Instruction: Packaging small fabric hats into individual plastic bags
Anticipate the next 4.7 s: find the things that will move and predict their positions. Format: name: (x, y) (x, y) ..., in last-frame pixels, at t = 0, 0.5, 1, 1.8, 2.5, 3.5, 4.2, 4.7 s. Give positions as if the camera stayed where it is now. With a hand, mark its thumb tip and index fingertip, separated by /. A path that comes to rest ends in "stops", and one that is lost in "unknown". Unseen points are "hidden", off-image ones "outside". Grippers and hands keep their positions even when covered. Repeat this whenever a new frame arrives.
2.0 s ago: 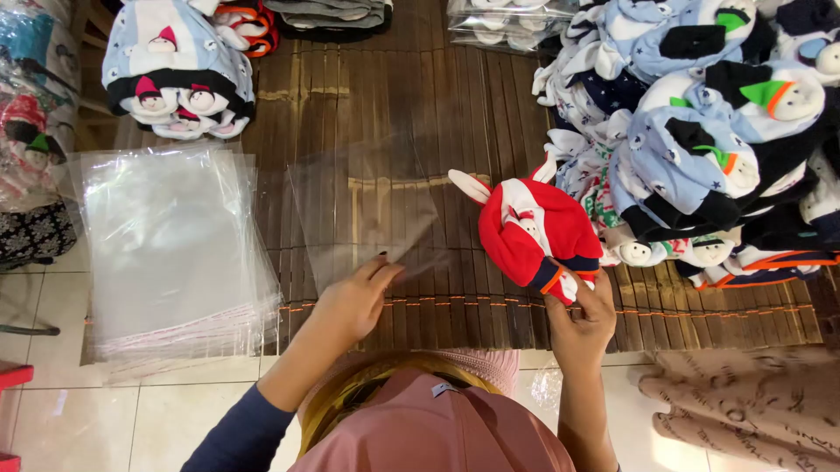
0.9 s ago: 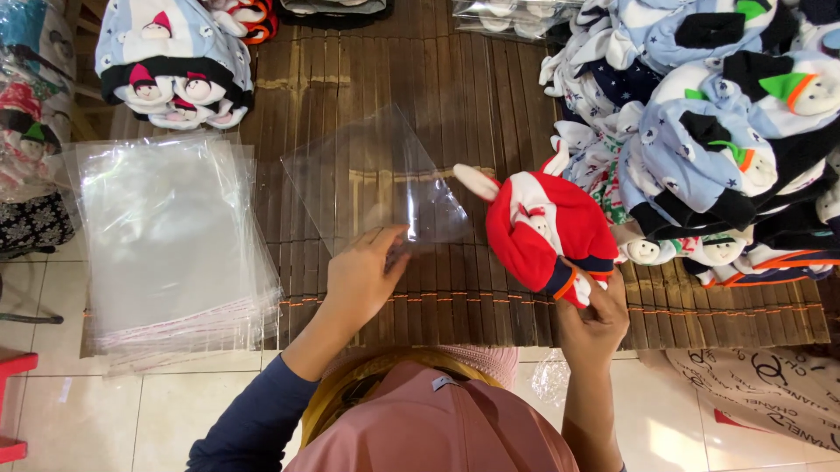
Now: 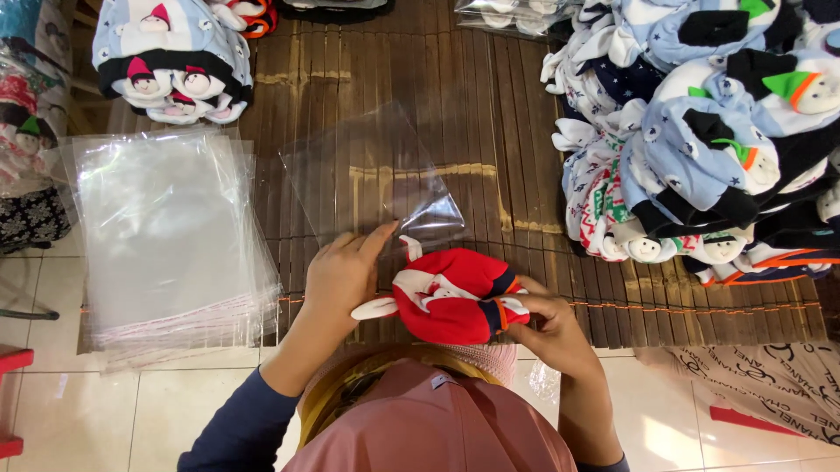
red and white baby hat with booties: (453, 298) (456, 274) (453, 254) (444, 243) (438, 237) (418, 219) (404, 199) (403, 187)
clear plastic bag: (370, 184) (377, 191) (379, 171) (391, 157) (379, 165) (386, 148) (407, 155) (413, 154)
left hand: (367, 262)/(390, 227) (378, 273)/(399, 245) (368, 234)/(385, 210) (371, 238)/(379, 215) (379, 246)/(401, 233) (419, 290)/(399, 235) (385, 259)/(376, 225) (380, 250)/(363, 214)
right hand: (493, 330)/(488, 313) (489, 311)/(488, 287) (473, 299)/(476, 272) (459, 284)/(458, 260) (451, 280)/(455, 257) (476, 278)/(492, 196) (447, 264)/(447, 208) (430, 275)/(443, 279)

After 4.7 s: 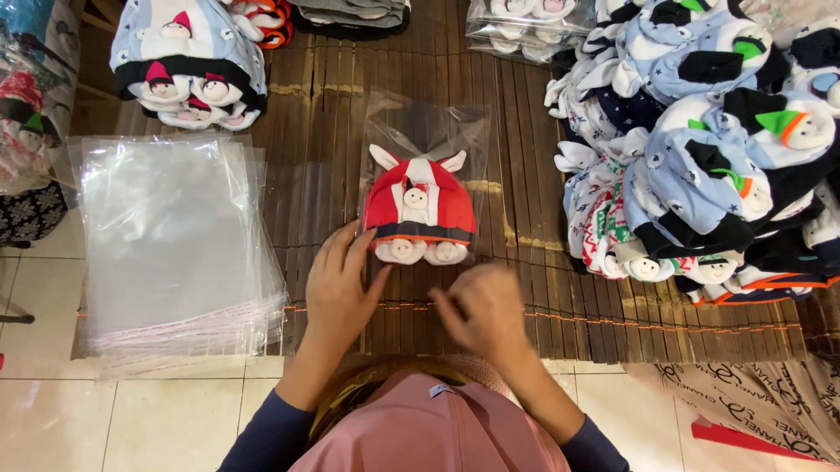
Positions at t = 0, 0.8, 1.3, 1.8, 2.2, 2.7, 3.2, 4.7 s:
red and white baby hat with booties: (419, 206) (416, 191) (415, 164) (413, 151) (417, 152) stops
left hand: (388, 266)/(375, 230) (357, 249)/(373, 228) (355, 252)/(371, 231) (356, 253)/(372, 233) (339, 248)/(352, 232) (360, 203)/(357, 201) (349, 203)/(351, 200) (348, 179)/(350, 161)
right hand: (436, 292)/(450, 297) (391, 296)/(397, 242) (395, 262)/(406, 204) (399, 245)/(407, 192) (439, 321)/(424, 298) (479, 193)/(478, 200) (489, 203)/(487, 205) (492, 180)/(489, 178)

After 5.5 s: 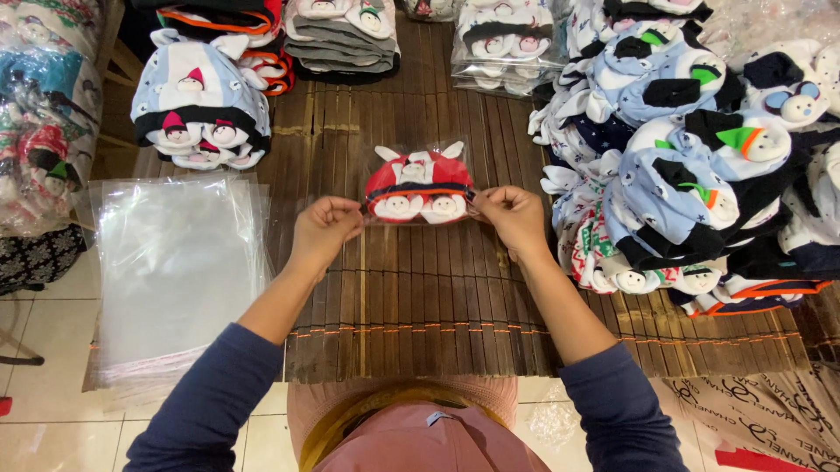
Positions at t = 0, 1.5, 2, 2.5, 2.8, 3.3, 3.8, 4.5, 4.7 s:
red and white baby hat with booties: (419, 185) (422, 213) (433, 153) (521, 6) (517, 15) (529, 5) (531, 14) stops
clear plastic bag: (419, 186) (419, 210) (428, 147) (519, 7) (517, 16) (528, 7) (530, 14) stops
left hand: (357, 214)/(357, 207) (378, 255)/(366, 219) (365, 266)/(352, 225) (335, 356)/(323, 327) (330, 363)/(324, 334) (309, 336)/(308, 310) (279, 316)/(251, 295) (274, 312)/(244, 286) (276, 315)/(244, 289)
right hand: (471, 197)/(481, 210) (462, 221)/(474, 201) (468, 167)/(476, 136) (562, 7)/outside (560, 10)/outside (543, 12)/outside (490, 124)/(497, 89) (360, 93)/(358, 67) (345, 39)/outside

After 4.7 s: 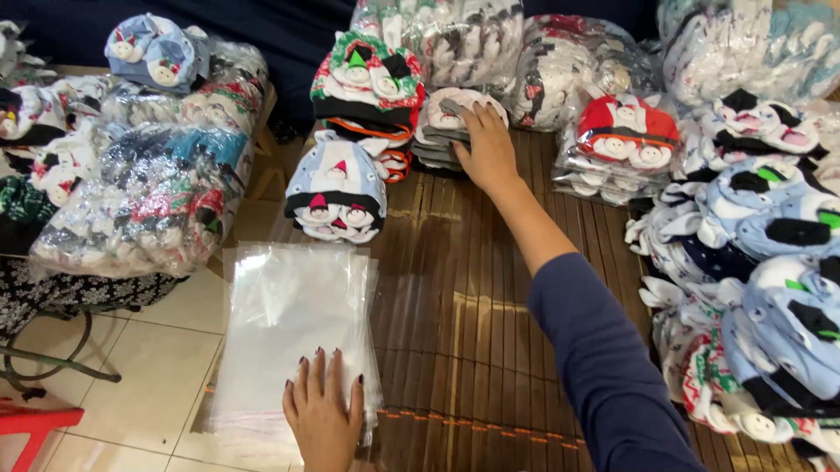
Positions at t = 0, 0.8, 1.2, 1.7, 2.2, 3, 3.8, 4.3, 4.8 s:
pale pink baby hat with gray brim: (459, 114) (507, 99) (551, 205) (614, 383) (638, 389) (638, 389) (562, 370) (566, 364) (549, 358)
pink bootie with green-capped snowman: (498, 129) (498, 129) (498, 129) (498, 129) (498, 129) (570, 351) (604, 410) (586, 404) (591, 400)
left hand: (358, 383)/(336, 353) (359, 383)/(335, 355) (423, 374)/(410, 336) (528, 377)/(530, 362) (489, 362)/(486, 343) (553, 416)/(559, 387) (545, 388)/(545, 374) (563, 384)/(567, 372) (560, 386)/(563, 374)
right hand: (457, 145)/(463, 108) (535, 98)/(527, 99) (593, 194)/(571, 191) (592, 343)/(587, 320) (600, 386)/(631, 354) (556, 383)/(596, 370) (622, 446)/(622, 435) (565, 404)/(569, 398) (563, 412)/(575, 393)

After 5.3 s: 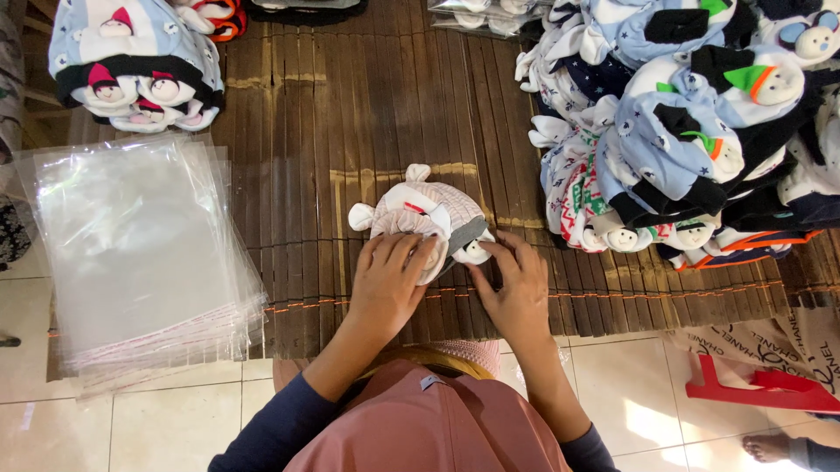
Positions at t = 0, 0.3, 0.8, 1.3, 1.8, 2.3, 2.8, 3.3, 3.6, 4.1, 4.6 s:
pink bootie with green-capped snowman: (474, 248) (467, 250) (467, 250) (467, 250) (467, 250) (467, 250) (467, 250) (467, 250) (467, 250) (455, 265) (457, 265)
pink bootie with red-capped snowman: (430, 254) (430, 254) (396, 257) (402, 252) (482, 224) (440, 266) (425, 279) (421, 278) (419, 274) (421, 284) (426, 285)
left hand: (424, 277)/(433, 241) (410, 285)/(401, 241) (413, 290)/(391, 271) (406, 287)/(396, 269) (414, 271)/(408, 266) (408, 261)/(405, 263) (404, 273)/(400, 271) (408, 277)/(405, 275) (399, 283)/(395, 275) (352, 282)/(349, 258) (179, 303)/(172, 279)
right hand: (469, 267)/(482, 245) (444, 282)/(463, 247) (418, 278)/(422, 261) (413, 270)/(409, 253) (507, 251)/(504, 236) (460, 280)/(455, 270) (412, 292)/(419, 265) (426, 287)/(426, 279) (492, 249)/(492, 227) (460, 235)/(475, 221) (464, 233)/(477, 222)

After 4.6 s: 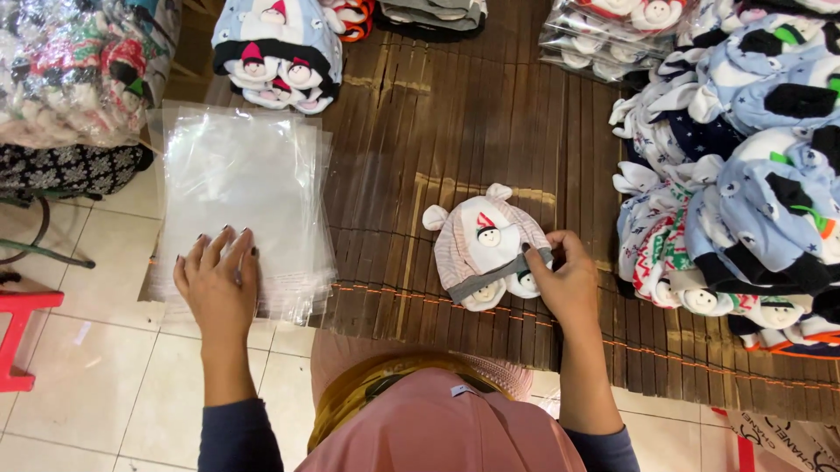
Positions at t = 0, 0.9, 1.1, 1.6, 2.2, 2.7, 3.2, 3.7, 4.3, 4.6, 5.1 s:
pale pink baby hat with gray brim: (490, 244) (496, 243) (511, 243) (524, 245) (520, 247) (561, 248) (611, 252) (630, 274) (489, 312) (502, 288) (493, 270)
pink bootie with green-capped snowman: (526, 281) (532, 282) (551, 281) (564, 283) hidden hidden hidden hidden hidden hidden hidden
pink bootie with red-capped snowman: (483, 295) (486, 293) (503, 293) (514, 297) hidden hidden hidden hidden hidden hidden hidden
clear plastic bag: (245, 210) (380, 201) (406, 203) (410, 206) (410, 206) (422, 214) (443, 212) (453, 194) (461, 197) (448, 197) (449, 192)
left hand: (252, 259)/(252, 236) (388, 227)/(391, 215) (418, 228)/(413, 205) (476, 282)/(503, 265) (514, 275)/(518, 269) (400, 295)/(416, 253) (421, 286)/(422, 275) (436, 262)/(442, 243) (452, 242)/(467, 213) (425, 277)/(459, 236) (440, 263)/(460, 253)
right hand: (528, 253)/(542, 247) (536, 250)/(548, 244) (553, 249)/(565, 241) (549, 255)/(566, 247) (537, 298)/(529, 263) (570, 291)/(575, 266) (613, 286)/(629, 269) (628, 308)/(645, 296) (516, 343)/(513, 320) (511, 320)/(516, 294) (501, 305)/(507, 279)

